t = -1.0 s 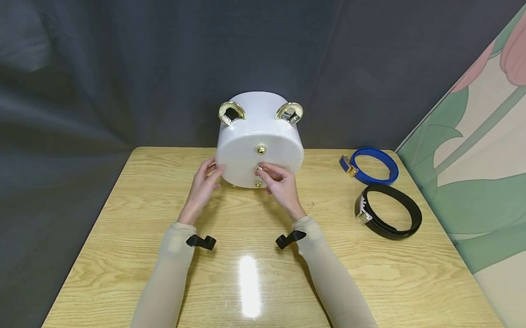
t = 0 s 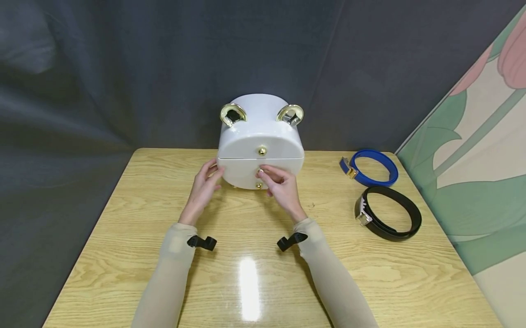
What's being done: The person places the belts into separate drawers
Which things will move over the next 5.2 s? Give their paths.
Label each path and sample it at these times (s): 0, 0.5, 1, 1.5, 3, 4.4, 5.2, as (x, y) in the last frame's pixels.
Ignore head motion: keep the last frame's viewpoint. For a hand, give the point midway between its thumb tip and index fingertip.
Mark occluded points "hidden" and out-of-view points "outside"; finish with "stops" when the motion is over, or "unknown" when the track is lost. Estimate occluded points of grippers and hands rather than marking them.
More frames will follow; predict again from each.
white drawer with gold knob: (256, 169) (257, 169) (257, 170) (257, 172) (260, 175) (261, 179) (261, 182)
right hand: (264, 170) (265, 171) (265, 172) (265, 174) (266, 180) (267, 187) (266, 193)

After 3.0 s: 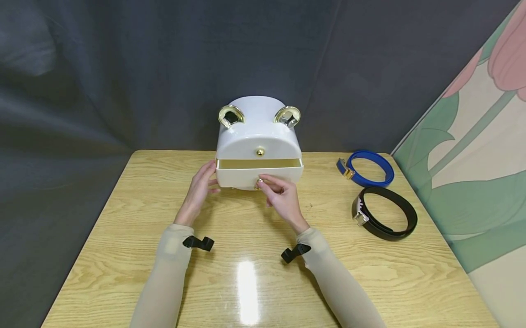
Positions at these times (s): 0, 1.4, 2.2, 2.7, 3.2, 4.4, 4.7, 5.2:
white drawer with gold knob: (258, 176) (259, 180) (259, 183) (259, 185) stops
right hand: (264, 181) (265, 187) (264, 194) (264, 197) (264, 200) (273, 204) (281, 207) (295, 208)

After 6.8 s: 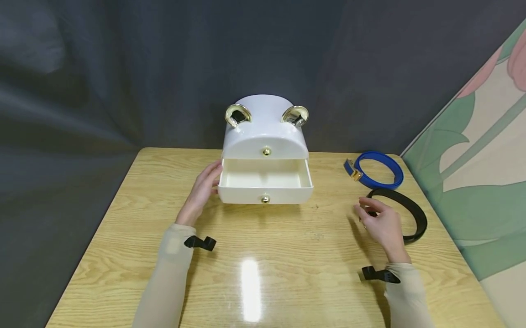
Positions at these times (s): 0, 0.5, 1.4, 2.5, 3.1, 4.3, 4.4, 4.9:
coiled black belt: (395, 216) (395, 216) (392, 214) (393, 215) (392, 214) (387, 210) stops
right hand: (364, 202) (375, 205) (372, 210) (376, 212) (378, 211) (377, 209) stops

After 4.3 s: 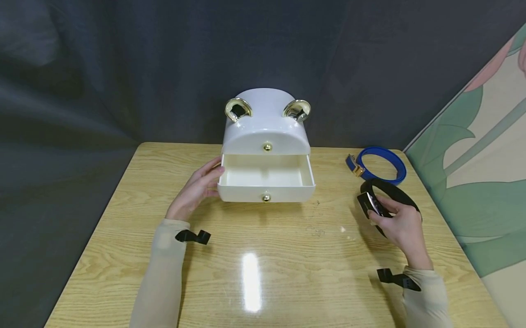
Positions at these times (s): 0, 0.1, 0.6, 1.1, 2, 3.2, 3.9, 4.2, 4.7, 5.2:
coiled black belt: (390, 207) (390, 207) (386, 204) (384, 203) (376, 197) (361, 188) (351, 182) (339, 180) (319, 179) (298, 186)
right hand: (380, 205) (379, 205) (380, 203) (379, 202) (373, 199) (362, 193) (354, 194) (345, 197) (326, 203) (302, 210)

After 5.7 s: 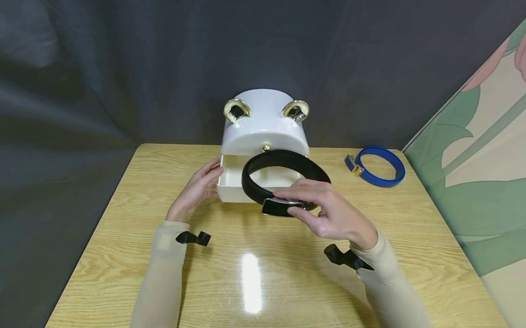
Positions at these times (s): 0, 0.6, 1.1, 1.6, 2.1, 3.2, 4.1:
coiled black belt: (286, 182) (276, 182) (275, 181) (270, 180) (266, 177) (263, 172) (262, 169)
right hand: (287, 204) (282, 195) (280, 191) (277, 188) (271, 184) (266, 179) (265, 175)

